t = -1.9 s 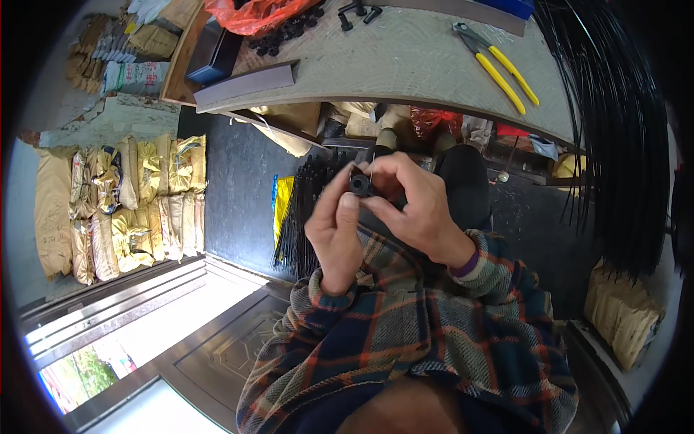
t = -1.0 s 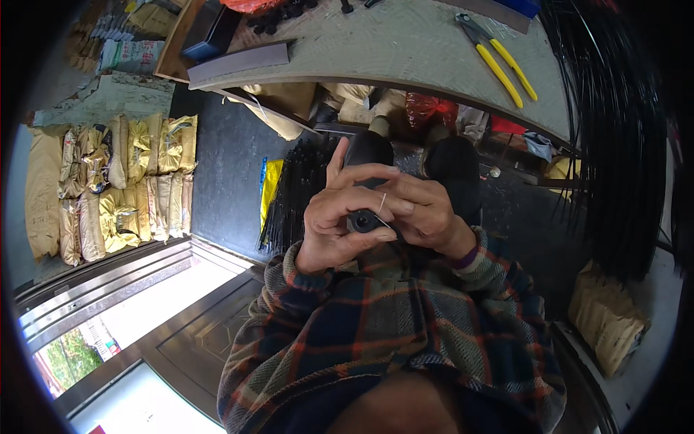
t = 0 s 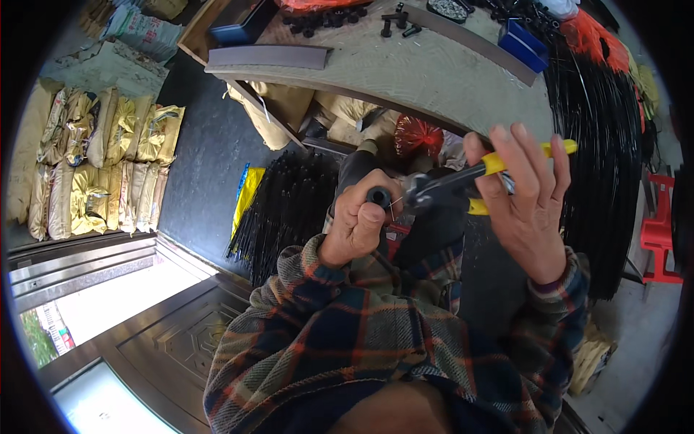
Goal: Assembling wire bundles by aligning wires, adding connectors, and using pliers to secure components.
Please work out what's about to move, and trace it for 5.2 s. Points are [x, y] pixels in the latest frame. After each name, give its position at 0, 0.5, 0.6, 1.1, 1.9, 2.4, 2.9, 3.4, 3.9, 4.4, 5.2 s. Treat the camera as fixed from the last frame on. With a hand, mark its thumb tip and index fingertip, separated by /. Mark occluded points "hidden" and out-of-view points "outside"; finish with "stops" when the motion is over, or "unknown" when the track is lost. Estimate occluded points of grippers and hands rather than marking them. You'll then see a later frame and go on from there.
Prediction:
yellow-handled pliers: [477, 182] [463, 217] [462, 248] [465, 240] [458, 283] [452, 229] [454, 192] outside outside [471, 104] [507, 215]
black rod bundle with round connector: [378, 199] [389, 212] [393, 237] [402, 247] [410, 263] [403, 231] [383, 190] [372, 189] [364, 172] [383, 168] [402, 235]
left hand: [376, 211]/[396, 199] [403, 237]/[406, 185] [409, 268]/[418, 198] [425, 286]/[438, 228] [410, 301]/[448, 250] [421, 267]/[429, 215] [384, 204]/[404, 172] [368, 192]/[392, 177] [358, 173]/[388, 164] [361, 163]/[402, 161] [392, 247]/[416, 216]
right hand: [483, 167]/[474, 147] [476, 227]/[483, 209] [477, 263]/[483, 242] [487, 241]/[478, 215] [484, 304]/[463, 274] [478, 243]/[471, 217] [437, 216]/[436, 216] [468, 19]/[478, 18] [459, 6]/[472, 5] [412, 173]/[419, 161] [417, 243]/[424, 229]

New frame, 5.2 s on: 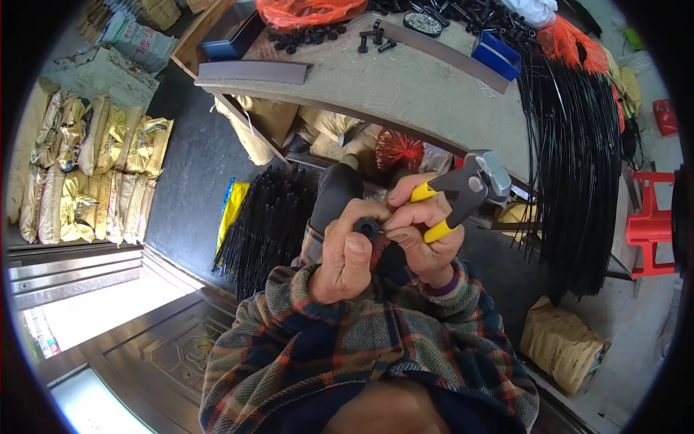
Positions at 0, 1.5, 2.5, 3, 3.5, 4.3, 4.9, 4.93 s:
yellow-handled pliers: [455, 195] [392, 205] [404, 224] [400, 217] [401, 206] [466, 97] [458, 100] [458, 100]
black rod bundle with round connector: [368, 230] [334, 206] [336, 214] [334, 208] [334, 198] [112, 294] hidden hidden
left hand: [356, 239]/[383, 214] [327, 215]/[357, 197] [320, 223]/[363, 209] [332, 218]/[364, 200] [322, 202]/[366, 191] [123, 318]/[104, 247] [332, 202]/[314, 170] [347, 213]/[335, 178]
right hand: [382, 237]/[389, 224] [431, 201]/[414, 171] [431, 245]/[419, 231] [426, 240]/[416, 221] [427, 229]/[416, 213] [470, 106]/[478, 93] [544, 126]/[543, 128] [542, 123]/[543, 128]

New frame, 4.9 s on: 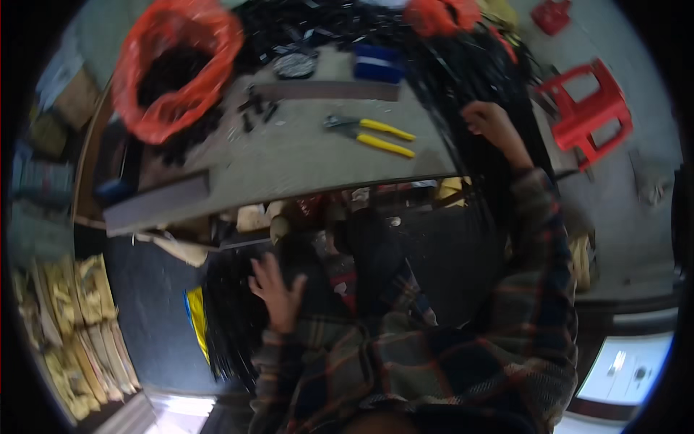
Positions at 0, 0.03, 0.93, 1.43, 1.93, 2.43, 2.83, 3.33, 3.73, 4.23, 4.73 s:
bundle of thin black rods: hidden hidden [478, 129] [470, 127] [482, 116] [523, 37] [481, 11] [413, 75] [411, 112] [380, 137] [404, 153]
left hand: [302, 275]/[272, 254] [320, 279]/[295, 254] [343, 284]/[339, 280] [346, 284]/[343, 280] [347, 284]/[343, 281] [347, 283]/[344, 279] [427, 250]/[429, 235] [430, 46]/[427, 47] [429, 72]/[427, 56] [389, 64]/[398, 54] [434, 103]/[432, 87]
right hand: [475, 120]/[475, 121] [472, 117]/[474, 120] [472, 119]/[478, 121] [454, 116]/[460, 125] [476, 93]/[479, 103] outside/[526, 5] [475, 27]/[474, 27] [421, 139]/[412, 121] [428, 134]/[401, 137] [435, 128]/[424, 127] [460, 117]/[461, 116]

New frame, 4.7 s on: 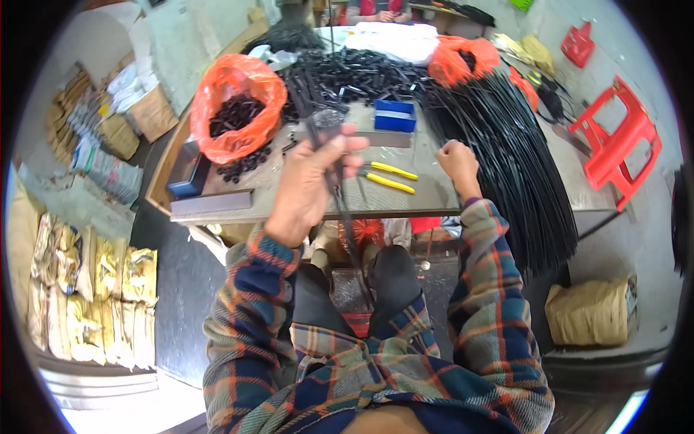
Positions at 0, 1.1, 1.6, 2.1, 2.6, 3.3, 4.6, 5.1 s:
bundle of thin black rods: [331, 174] [342, 158] [320, 185] [357, 176] [332, 208] [337, 192] [335, 201] [335, 203]
thin silver wire: hidden hidden hidden hidden hidden hidden [389, 116] [345, 133]
left hand: [341, 139]/[350, 128] [344, 136]/[355, 124] [325, 160]/[327, 144] [360, 186]/[372, 171] [320, 209]/[334, 160] [344, 225]/[350, 185] [329, 206]/[347, 179] [328, 205]/[346, 180]
right hand: [440, 153]/[444, 152] [348, 167]/[345, 173] [345, 233]/[329, 237] [359, 235]/[348, 231] [336, 242]/[327, 245] [436, 199]/[423, 204] [395, 116]/[395, 116] [360, 131]/[357, 131]

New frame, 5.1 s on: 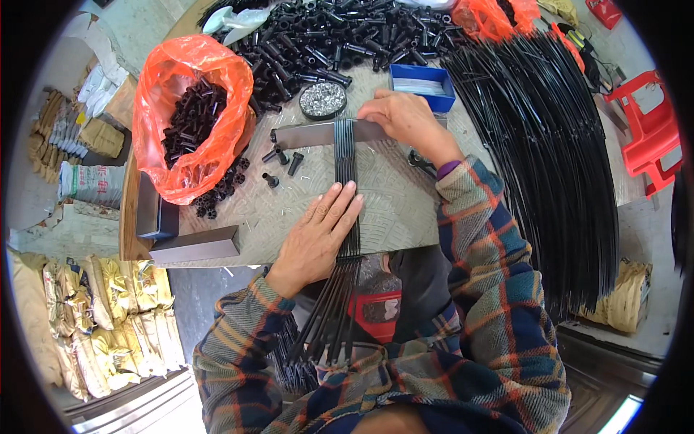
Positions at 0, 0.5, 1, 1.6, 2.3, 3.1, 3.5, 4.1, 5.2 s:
bundle of thin black rods: [347, 233] [343, 237] [347, 236] [349, 239] [348, 238] [349, 240] [351, 247] [354, 229] [352, 247]
thin silver wire: hidden hidden hidden hidden hidden hidden hidden [416, 82] [353, 119]
left hand: [338, 235]/[359, 199] [337, 237]/[355, 201] [329, 241]/[360, 201] [335, 252]/[360, 199] [337, 235]/[344, 190] [346, 253]/[358, 196] [368, 278]/[362, 211] [353, 269]/[365, 208] [373, 271]/[362, 207]
right hand: [371, 116]/[366, 115] [373, 113]/[365, 114] [370, 112]/[364, 112] [371, 114]/[362, 113] [377, 111]/[376, 113] [371, 95]/[364, 90] [423, 82]/[423, 82] [427, 82]/[428, 81] [395, 113]/[380, 113]

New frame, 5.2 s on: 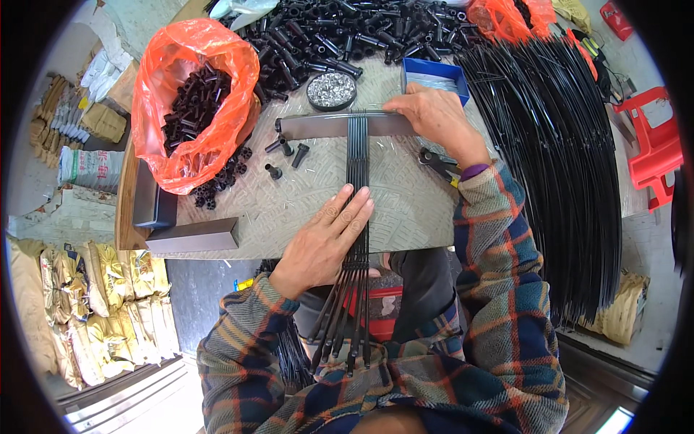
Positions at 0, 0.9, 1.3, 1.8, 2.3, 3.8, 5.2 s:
bundle of thin black rods: [356, 244] [356, 245] [357, 245] [361, 234] [363, 211] [351, 296] [350, 291]
left hand: [376, 270]/[369, 203] [375, 271]/[371, 203] [375, 270]/[371, 204] [361, 244]/[377, 202] [356, 232]/[373, 200] [382, 306]/[399, 277] [376, 306]/[385, 270]
right hand: [407, 107]/[392, 107] [396, 107]/[385, 104] [375, 103]/[373, 101] [425, 68]/[425, 68] [440, 80]/[440, 80] [459, 289]/[406, 329] [455, 301]/[387, 326]

